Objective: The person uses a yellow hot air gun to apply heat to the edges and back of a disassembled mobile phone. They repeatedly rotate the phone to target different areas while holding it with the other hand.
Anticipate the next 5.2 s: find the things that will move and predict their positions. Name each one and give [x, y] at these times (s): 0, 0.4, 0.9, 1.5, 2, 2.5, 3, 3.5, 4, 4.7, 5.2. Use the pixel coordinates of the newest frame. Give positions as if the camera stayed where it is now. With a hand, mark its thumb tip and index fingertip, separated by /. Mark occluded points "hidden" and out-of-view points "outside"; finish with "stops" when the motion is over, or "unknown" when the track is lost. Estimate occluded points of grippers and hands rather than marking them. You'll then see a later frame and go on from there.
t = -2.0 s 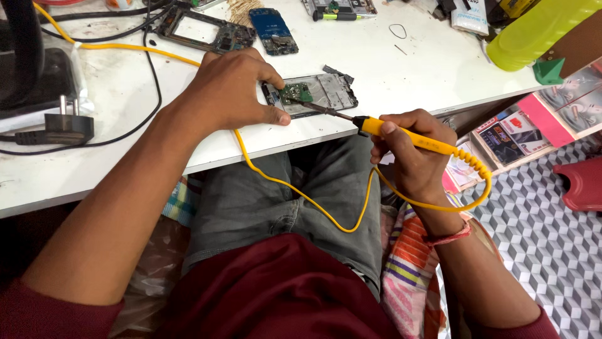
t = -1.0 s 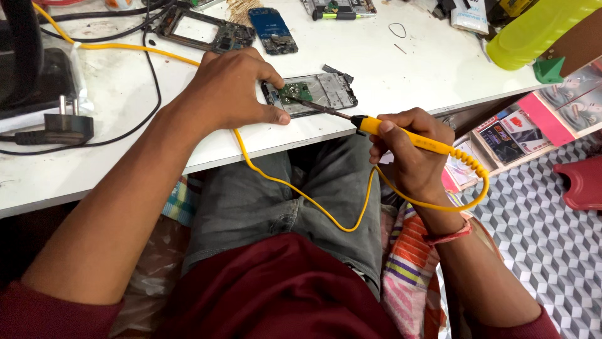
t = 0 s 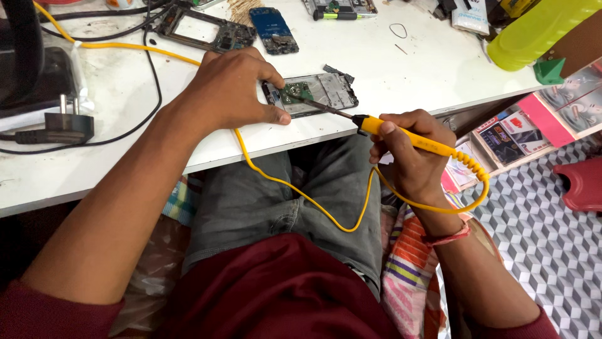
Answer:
yellow soldering iron: [385, 129] [385, 131] [387, 131] [388, 131] [387, 132] [387, 133] [385, 137] [383, 130] [380, 128] [374, 46] [357, 23]
left hand: [285, 128]/[277, 89] [286, 127]/[277, 88] [286, 127]/[277, 88] [286, 127]/[279, 87] [285, 127]/[277, 88] [285, 128]/[278, 89] [283, 119]/[279, 85] [270, 94]/[277, 87] [270, 85]/[274, 87] [269, 79]/[273, 85] [266, 81]/[271, 85]
right hand: [388, 125]/[383, 127] [387, 126]/[383, 130] [390, 127]/[385, 129] [390, 128]/[386, 131] [390, 128]/[387, 132] [389, 130]/[386, 133] [385, 133]/[384, 133] [375, 122]/[377, 126] [364, 116]/[379, 128] [357, 48]/[374, 57] [332, 51]/[346, 45]

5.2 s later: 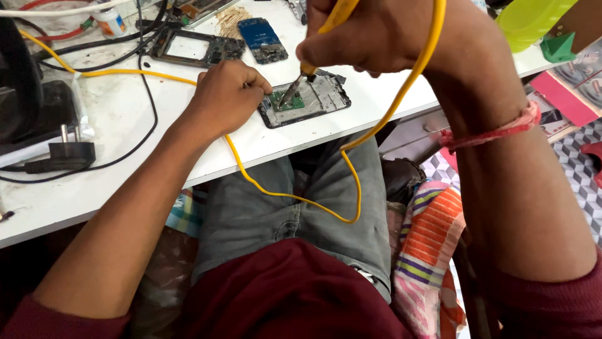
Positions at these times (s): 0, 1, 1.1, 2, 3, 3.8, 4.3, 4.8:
yellow soldering iron: [329, 26] [395, 83] [395, 85] [393, 93] [392, 98] [386, 103] [389, 103] [385, 107]
left hand: [257, 91]/[263, 94] [263, 107]/[268, 94] stops
right hand: [308, 57]/[322, 48] [375, 79]/[377, 86] [374, 83]/[377, 89] [374, 89]/[376, 91] [369, 95]/[372, 92] [371, 102]/[371, 94] [369, 101]/[371, 93] [365, 106]/[368, 101]

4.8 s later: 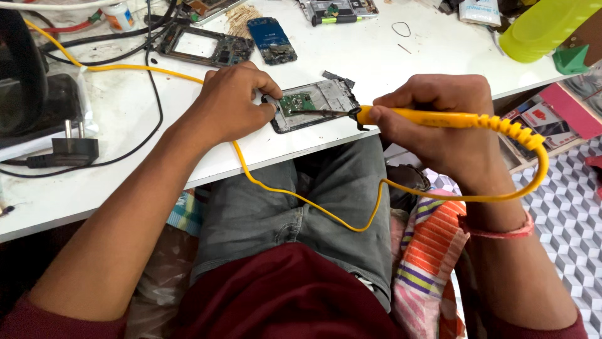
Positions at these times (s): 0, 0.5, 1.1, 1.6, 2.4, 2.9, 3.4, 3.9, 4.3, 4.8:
yellow soldering iron: [397, 115] [387, 130] [395, 115] [392, 124] [394, 123] [393, 122] [393, 124] [401, 116] [403, 108] [404, 104]
left hand: [272, 112]/[276, 100] [264, 101]/[274, 98] [263, 101]/[275, 99] [263, 102]/[275, 99] [270, 107]/[275, 103] [270, 107]/[275, 102] [273, 110]/[276, 103] [276, 116]/[275, 101] [284, 124]/[279, 97] [288, 127]/[281, 98]
right hand: [376, 114]/[380, 108] [359, 137]/[360, 122] [367, 117]/[374, 107] [365, 126]/[373, 115] [365, 124]/[374, 112] [365, 122]/[373, 111] [364, 124]/[371, 114] [377, 114]/[380, 110] [387, 103]/[388, 104] [393, 99]/[393, 103]

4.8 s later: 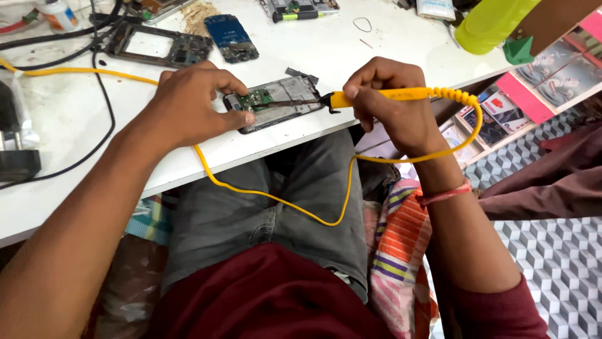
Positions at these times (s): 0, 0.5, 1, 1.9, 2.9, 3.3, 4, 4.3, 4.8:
yellow soldering iron: [363, 97] [362, 98] [361, 96] [363, 96] [367, 97] [372, 95] [384, 140] [388, 129] [385, 114]
disassembled phone with silver plate and black rim: [275, 104] [276, 101] [276, 100] [275, 95] [280, 89] [282, 83] [289, 124] [292, 110] [285, 85]
small green circuit board: [255, 100] [259, 99] [258, 97] [259, 69] stops
left hand: [252, 124]/[243, 96] [256, 141]/[247, 94] [252, 146]/[252, 91] [243, 127]/[252, 66] [243, 118]/[253, 62] [244, 116]/[255, 58] [255, 163]/[264, 101] [258, 151]/[266, 87] [246, 124]/[260, 58]
right hand: [352, 92]/[352, 96] [355, 93]/[353, 100] [352, 91]/[351, 99] [354, 89]/[354, 99] [360, 91]/[358, 98] [363, 89]/[361, 94] [371, 135]/[366, 142] [376, 124]/[370, 131] [375, 110]/[368, 113]

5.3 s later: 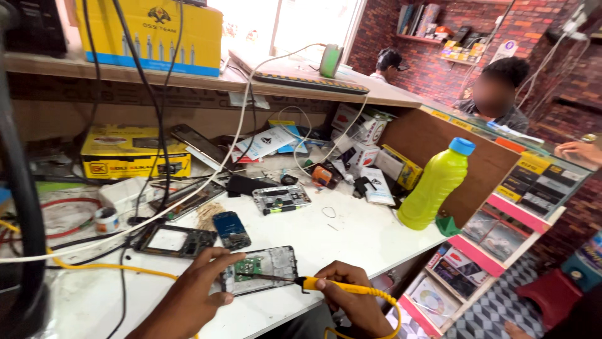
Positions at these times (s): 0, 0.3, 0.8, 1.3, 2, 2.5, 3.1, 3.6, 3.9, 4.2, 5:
yellow soldering iron: [326, 284] [325, 279] [322, 271] [322, 271] [325, 270] [325, 271] [328, 271] [342, 265] [349, 267] [343, 268] [342, 262]
disassembled phone with silver plate and black rim: [260, 270] [258, 264] [255, 256] [254, 257] [256, 256] [258, 256] [264, 255] stops
left hand: [233, 300]/[246, 255] [234, 295]/[243, 249] [229, 285]/[236, 234] [227, 286]/[230, 231] [226, 285]/[227, 229] [230, 286]/[228, 227] [234, 281]/[234, 228] [230, 283]/[234, 227] [232, 281]/[233, 226] [235, 281]/[235, 230] [236, 281]/[239, 234]
right hand: [320, 283]/[318, 283] [318, 277]/[315, 276] [315, 268]/[312, 268] [315, 267]/[311, 269] [322, 259]/[315, 271] [324, 261]/[316, 271] [327, 263]/[319, 272] [343, 253]/[331, 265] [350, 251]/[340, 268] [343, 253]/[338, 273] [338, 252]/[335, 258]

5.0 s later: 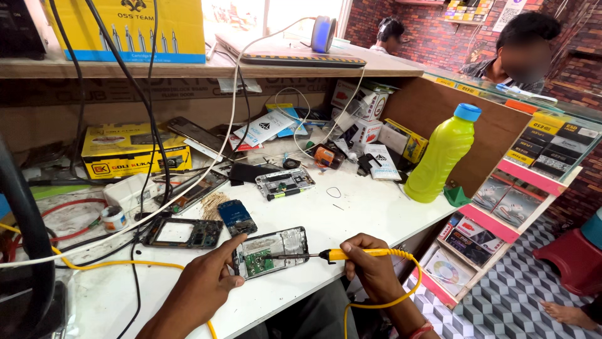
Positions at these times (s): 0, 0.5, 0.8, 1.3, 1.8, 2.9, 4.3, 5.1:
right hand: [345, 244]/[343, 250] [344, 243]/[342, 251] [344, 243]/[342, 249] [343, 243]/[342, 250] [344, 243]/[341, 249] [349, 249]/[345, 241] [367, 239]/[352, 242] [366, 239]/[352, 243]

